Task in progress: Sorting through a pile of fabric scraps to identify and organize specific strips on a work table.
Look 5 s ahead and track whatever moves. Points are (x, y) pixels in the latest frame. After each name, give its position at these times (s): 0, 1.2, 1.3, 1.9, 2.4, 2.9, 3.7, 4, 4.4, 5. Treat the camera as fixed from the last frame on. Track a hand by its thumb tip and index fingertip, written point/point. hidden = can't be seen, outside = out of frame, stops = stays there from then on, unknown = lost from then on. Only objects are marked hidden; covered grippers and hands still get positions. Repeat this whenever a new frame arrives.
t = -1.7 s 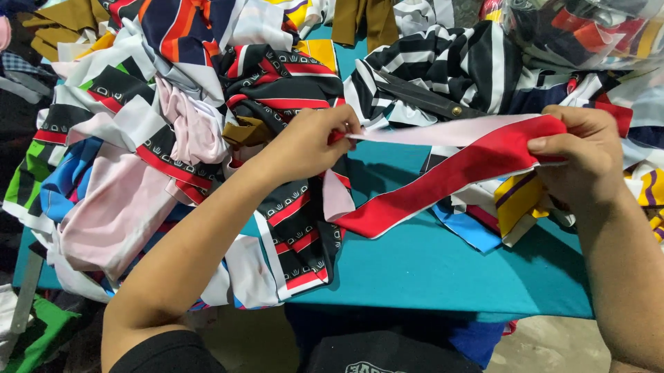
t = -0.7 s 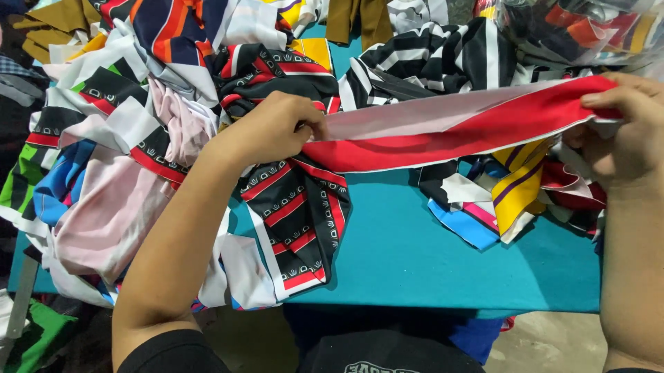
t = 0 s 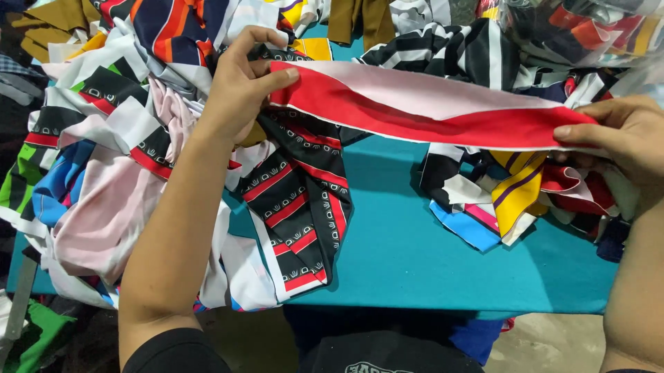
red fabric strip with white edges: (431, 109) (399, 166) (395, 163) (395, 150) (397, 133) (381, 123) (371, 117) (367, 113) (378, 118) (415, 184)
left hand: (291, 69)/(284, 40) (409, 150)/(413, 119) (409, 142)/(406, 113) (386, 120)/(392, 93) (364, 90)/(368, 69) (322, 61)/(321, 40) (280, 51)/(282, 34) (273, 45)/(274, 25) (257, 62)/(265, 42) (384, 184)/(386, 166)
right hand: (549, 131)/(553, 121) (406, 170)/(401, 156) (410, 156)/(412, 146) (422, 175)/(414, 140) (436, 144)/(422, 151) (428, 150)/(425, 159) (469, 166)/(470, 145) (471, 167)/(476, 154) (501, 155)/(496, 140) (471, 182)/(477, 184)

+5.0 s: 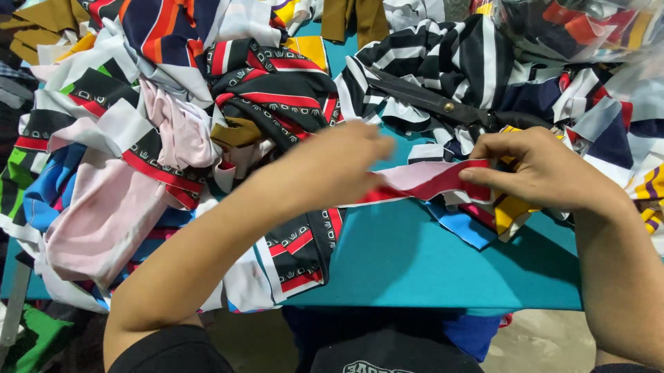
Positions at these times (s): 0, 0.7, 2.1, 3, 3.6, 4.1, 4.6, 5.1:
red fabric strip with white edges: (410, 182) (412, 188) (395, 191) (456, 124) (424, 186) (455, 150) (440, 112) (445, 141)
left hand: (379, 182)/(381, 165) (446, 168)/(447, 166) (455, 158)/(458, 158) (418, 129)/(431, 115) (375, 191)/(377, 193) (305, 190)/(321, 191) (276, 102)/(277, 103) (287, 138)/(281, 122)
right hand: (466, 180)/(473, 181) (475, 171)/(467, 155) (466, 164)/(458, 153) (617, 80)/(622, 67) (518, 177)/(523, 170) (625, 110)/(635, 108) (629, 113)/(635, 106) (614, 123)/(624, 116)

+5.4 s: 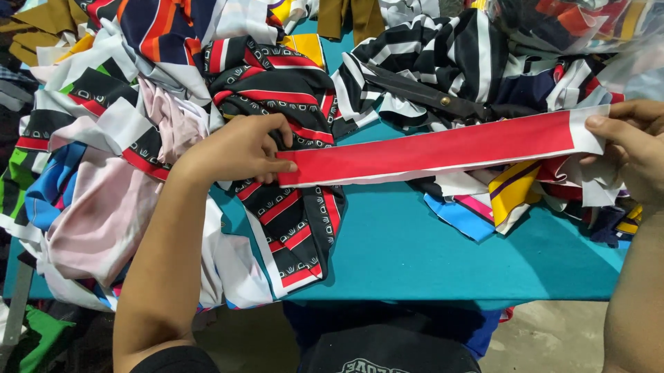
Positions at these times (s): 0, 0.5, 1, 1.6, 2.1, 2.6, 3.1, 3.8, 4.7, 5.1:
red fabric strip with white edges: (436, 151) (454, 150) (452, 150) (419, 156) (393, 164) (392, 166) (419, 160) (397, 170) (400, 169) (384, 174)
left hand: (295, 169)/(292, 148) (398, 199)/(412, 179) (369, 160)/(374, 156) (332, 140)/(335, 148) (351, 179)/(353, 167) (357, 196)/(360, 159) (363, 199)/(374, 170) (380, 183)/(380, 181) (378, 185)/(376, 189) (378, 173)/(375, 126)
right hand: (590, 116)/(595, 112) (604, 111)/(618, 107) (556, 90)/(567, 83) (341, 163)/(339, 162) (438, 143)/(453, 155) (434, 153)/(441, 159) (469, 138)/(473, 135) (406, 159)/(405, 152) (416, 164)/(424, 158) (403, 171)/(399, 161)

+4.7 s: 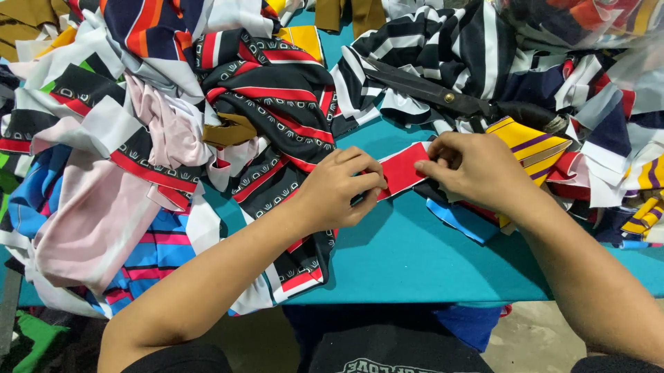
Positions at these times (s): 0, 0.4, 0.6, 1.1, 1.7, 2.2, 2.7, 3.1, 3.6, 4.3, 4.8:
red fabric strip with white edges: (403, 170) (386, 176) (384, 181) (391, 182) (391, 183) (384, 185) (377, 185) (381, 187) (387, 178) (387, 181) (390, 169)
left hand: (380, 187)/(378, 191) (381, 174)/(377, 126) (383, 193)/(397, 155) (383, 185)/(393, 193) (386, 186)/(395, 187) (381, 168)/(384, 191) (377, 158)/(385, 180) (376, 164)/(386, 185) (385, 174)/(390, 175) (379, 171)/(382, 172) (392, 185)/(386, 168)
right hand: (419, 164)/(427, 158) (407, 173)/(402, 162) (399, 181)/(394, 170) (402, 161)/(402, 152) (402, 156)/(400, 154) (400, 162)/(397, 150) (395, 179)/(382, 163) (393, 172)/(393, 158) (391, 179)/(385, 163) (403, 174)/(383, 168) (391, 182)/(385, 161)

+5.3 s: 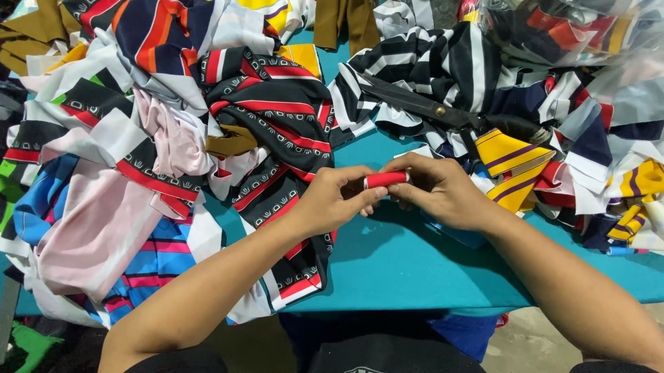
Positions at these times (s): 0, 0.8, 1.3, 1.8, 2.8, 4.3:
black fabric strip with white edges: hidden hidden (436, 179) (436, 179) (450, 188) (419, 214)
left hand: (384, 193)/(389, 186) (382, 186)/(389, 187) (389, 202)/(384, 210) (391, 206)/(390, 207) (441, 195)/(429, 195) (410, 235)/(396, 227)
right hand: (391, 187)/(378, 171) (406, 180)/(388, 163) outside (574, 110)/(572, 79) (456, 218)/(455, 186) (426, 234)/(391, 193)

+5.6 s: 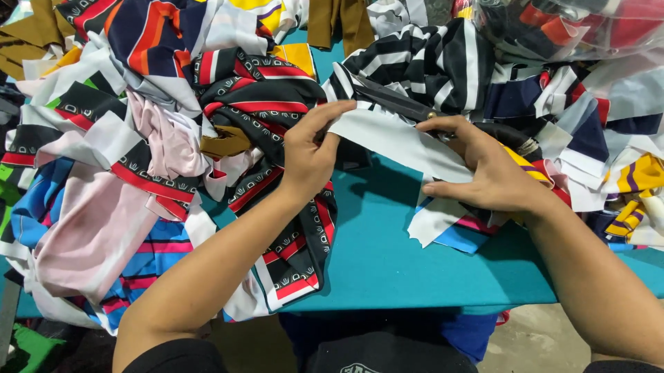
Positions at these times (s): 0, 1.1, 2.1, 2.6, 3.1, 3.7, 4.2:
black fabric strip with white edges: (410, 150) (387, 209) (397, 202) (417, 212) (421, 218) (414, 194) (412, 202)
left hand: (331, 124)/(354, 108) (384, 191)/(396, 194) (380, 175)/(386, 173) (382, 178)/(390, 175) (403, 199)/(419, 202) (376, 161)/(390, 148) (370, 153)/(375, 150)
right hand: (428, 186)/(419, 126) (408, 213)/(385, 197) (417, 213)/(414, 209) (420, 226)/(427, 244) (423, 195)/(409, 217) (427, 203)/(400, 212) (410, 203)/(389, 224)

